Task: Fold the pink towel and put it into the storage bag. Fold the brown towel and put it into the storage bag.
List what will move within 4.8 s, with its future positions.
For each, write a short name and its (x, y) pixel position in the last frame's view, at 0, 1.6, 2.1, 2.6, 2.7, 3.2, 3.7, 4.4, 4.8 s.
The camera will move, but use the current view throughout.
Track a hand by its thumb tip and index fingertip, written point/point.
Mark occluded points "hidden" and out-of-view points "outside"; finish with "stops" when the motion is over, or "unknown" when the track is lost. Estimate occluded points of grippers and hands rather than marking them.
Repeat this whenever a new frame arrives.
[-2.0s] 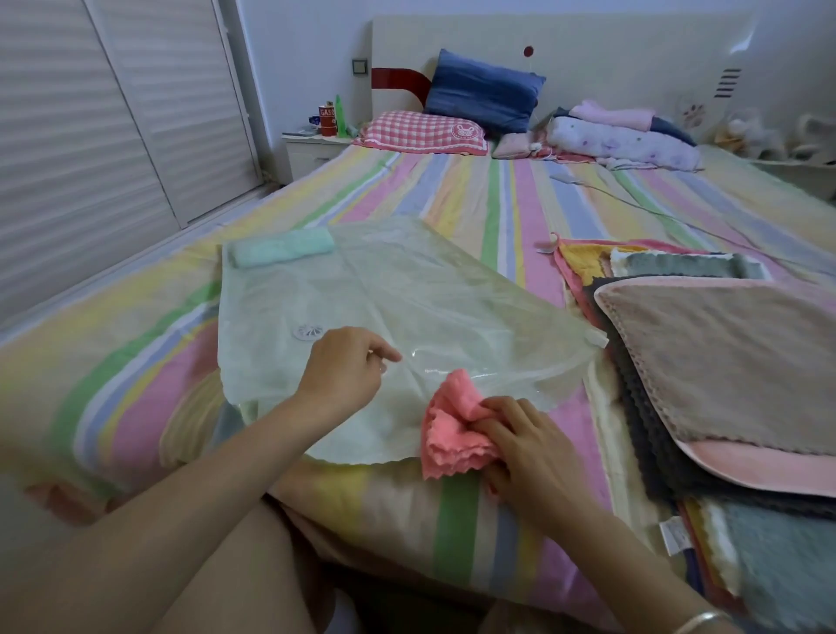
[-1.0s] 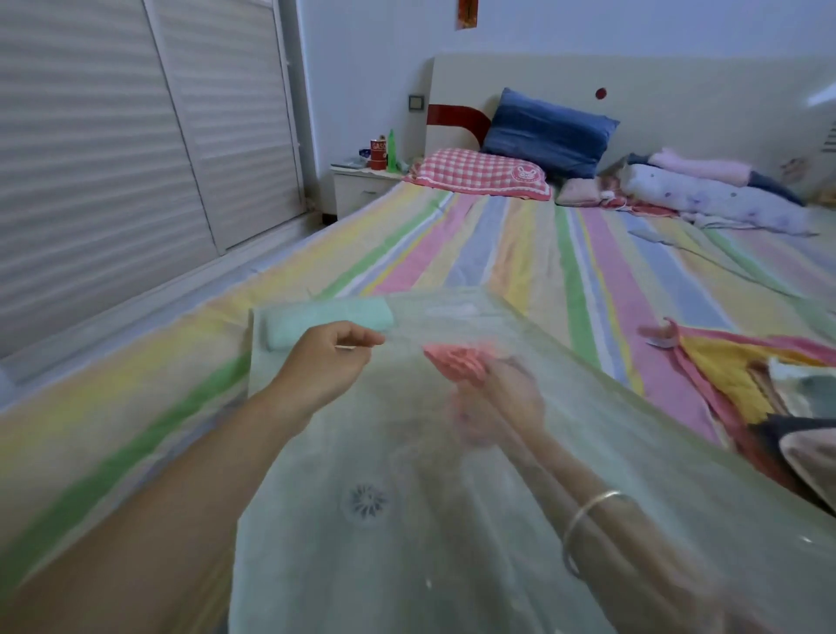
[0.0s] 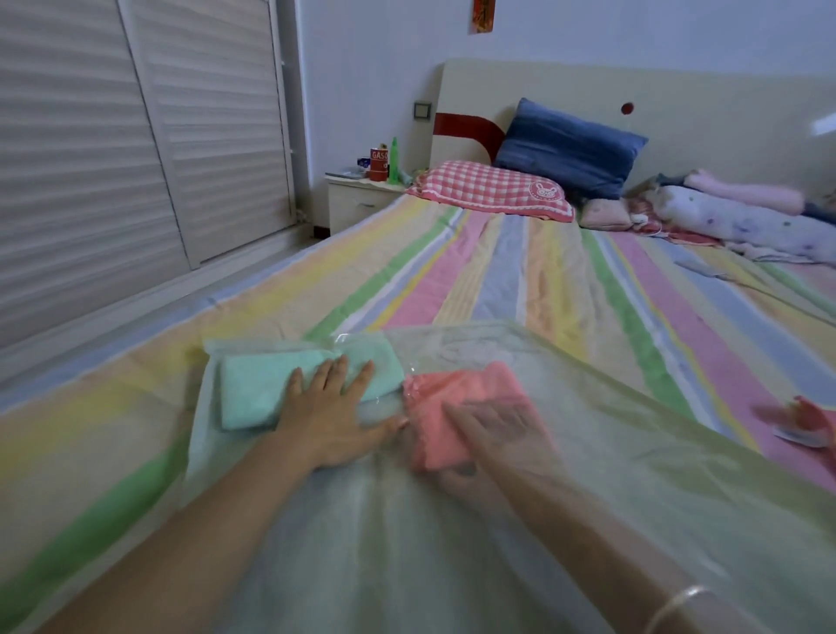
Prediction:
clear plastic storage bag: (457, 536) (521, 564) outside outside outside outside stops
bright pink towel: (468, 414) (332, 452) (325, 451) stops
left hand: (408, 419)/(373, 357) (251, 437)/(254, 399) (377, 629)/(409, 505) unknown
right hand: (437, 460)/(443, 399) (258, 551)/(291, 484) outside unknown

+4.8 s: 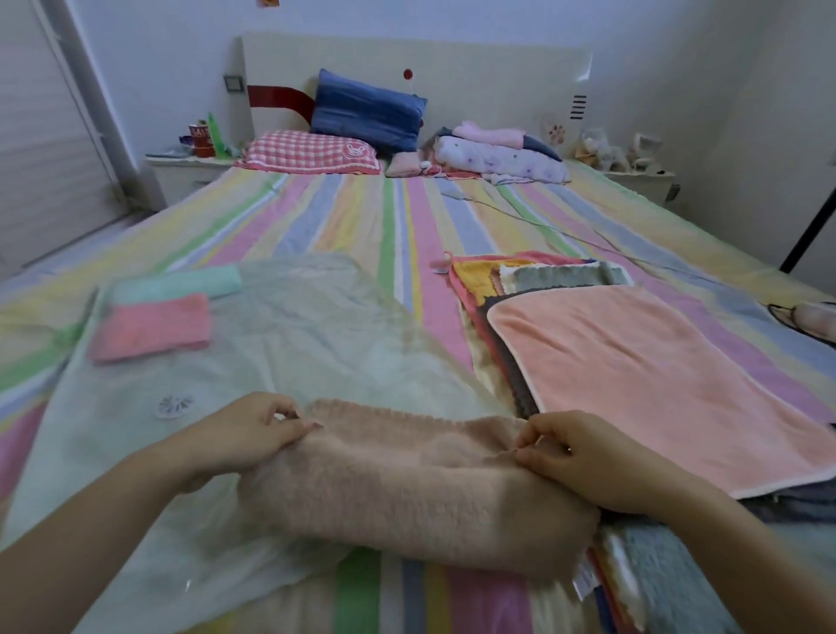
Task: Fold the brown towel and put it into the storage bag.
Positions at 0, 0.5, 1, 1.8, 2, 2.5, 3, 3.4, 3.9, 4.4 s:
brown towel: (418, 486) (428, 474) (397, 453) (316, 429) (319, 427) (280, 428) (255, 453) (263, 447) (341, 440) (266, 462)
left hand: (314, 417)/(305, 439) (336, 396)/(326, 402) (298, 390)/(289, 386) (191, 431)/(194, 407) (213, 442)/(207, 411) (219, 449)/(197, 419) (195, 417)/(189, 465) (218, 421)/(209, 433) (228, 455)/(238, 444) (233, 601)/(238, 546)
right hand: (511, 449)/(519, 461) (500, 426)/(509, 421) (484, 404)/(505, 410) (418, 406)/(417, 379) (427, 409)/(401, 385) (282, 354)/(264, 330) (279, 407)/(281, 385) (286, 424)/(334, 384) (373, 409)/(363, 394) (253, 477)/(301, 445)

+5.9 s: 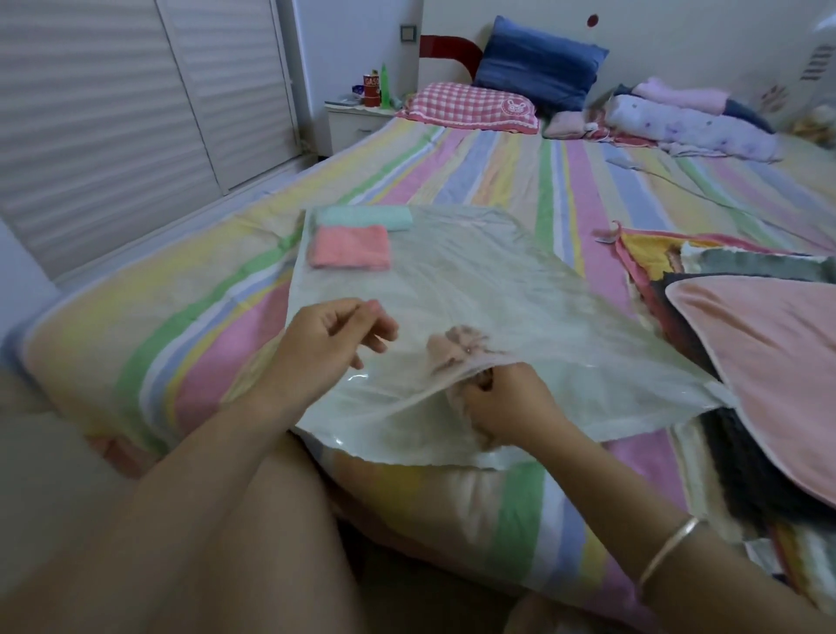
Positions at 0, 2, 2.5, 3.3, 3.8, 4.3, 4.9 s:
clear plastic storage bag: (464, 327) (432, 328) (451, 299) (430, 286) (430, 286) (434, 291) (439, 298)
brown towel: (462, 366) (396, 277) (380, 232) (357, 238) (350, 240) (343, 242) (352, 241)
left hand: (379, 303)/(389, 332) (308, 219)/(308, 234) (311, 245)/(312, 252) (305, 251)/(315, 249) (305, 252)/(314, 247) (306, 253)/(314, 248) (333, 222)/(336, 210)
right hand: (466, 379)/(469, 396) (382, 275)/(379, 268) (378, 231)/(368, 229) (338, 225)/(367, 215) unknown

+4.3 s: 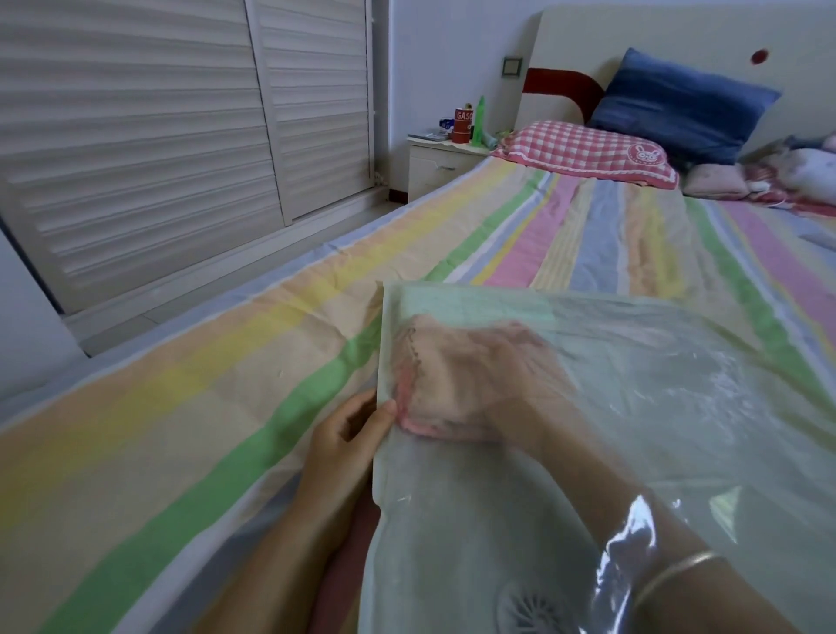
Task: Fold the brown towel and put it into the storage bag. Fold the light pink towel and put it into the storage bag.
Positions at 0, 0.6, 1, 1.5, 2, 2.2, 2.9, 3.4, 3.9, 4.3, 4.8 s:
clear plastic storage bag: (614, 484) (671, 559) outside outside outside stops
brown towel: (457, 376) (474, 380) stops
left hand: (393, 400)/(406, 390) (503, 434)/(505, 384) unknown
right hand: (437, 378)/(445, 351) (532, 531)/(512, 468) unknown

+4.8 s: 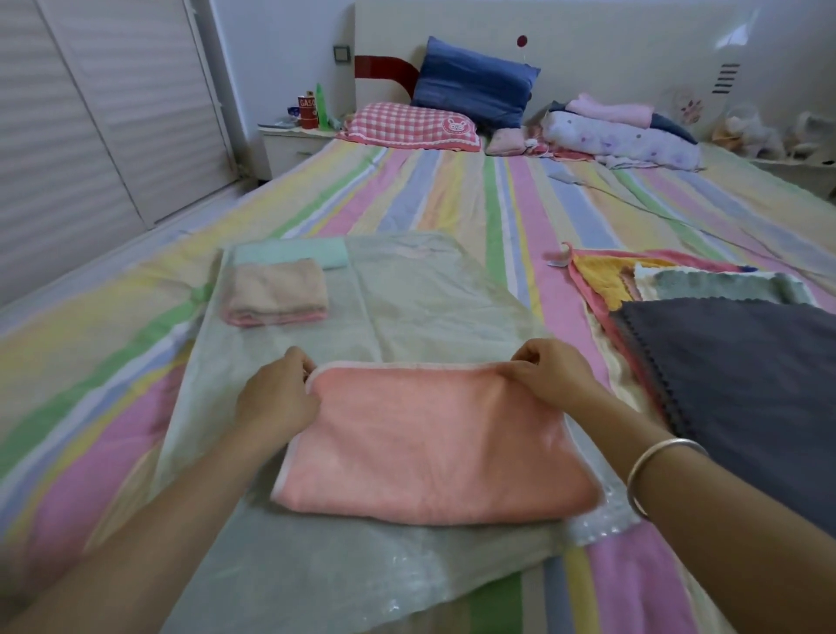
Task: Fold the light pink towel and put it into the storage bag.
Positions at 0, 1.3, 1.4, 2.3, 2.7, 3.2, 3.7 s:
light pink towel with white trim: (438, 442) (378, 433) (378, 433) (438, 458) (446, 463) (440, 467) (446, 490)
left hand: (310, 395)/(311, 372) (326, 380)/(335, 410) (336, 415)/(340, 401) (369, 440)/(386, 454) (390, 429)/(364, 446) (421, 447)/(395, 435) (443, 459)/(436, 429)
right hand: (498, 364)/(512, 370) (320, 448)/(328, 412) (340, 452)/(327, 423) (463, 417)/(447, 395) (464, 431)/(476, 398) (471, 426)/(482, 411) (444, 494)/(466, 453)

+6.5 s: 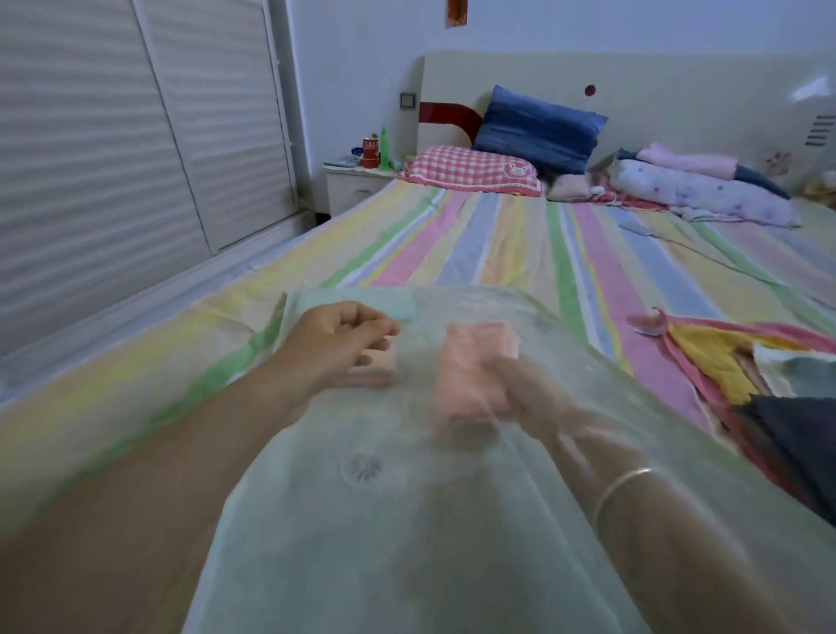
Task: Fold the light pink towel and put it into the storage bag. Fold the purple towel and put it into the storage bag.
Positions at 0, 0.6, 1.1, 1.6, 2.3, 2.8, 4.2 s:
clear plastic storage bag: (457, 464) (419, 365) (419, 365) (419, 365) (479, 462) (522, 527) (522, 527)
light pink towel with white trim: (475, 371) (411, 338) (402, 336) (409, 337) (418, 342) stops
purple and gray towel: (799, 444) (799, 444) (799, 444) (799, 444) (799, 444) (799, 444) outside
left hand: (387, 322)/(394, 333) (382, 326)/(369, 305) (373, 319)/(370, 295) (393, 332)/(397, 309) (630, 431)/(626, 386) outside (822, 471)/outside
right hand: (482, 358)/(476, 353) (422, 335)/(418, 340) (392, 329)/(393, 313) (393, 336)/(391, 317) (540, 520)/(526, 463) outside outside

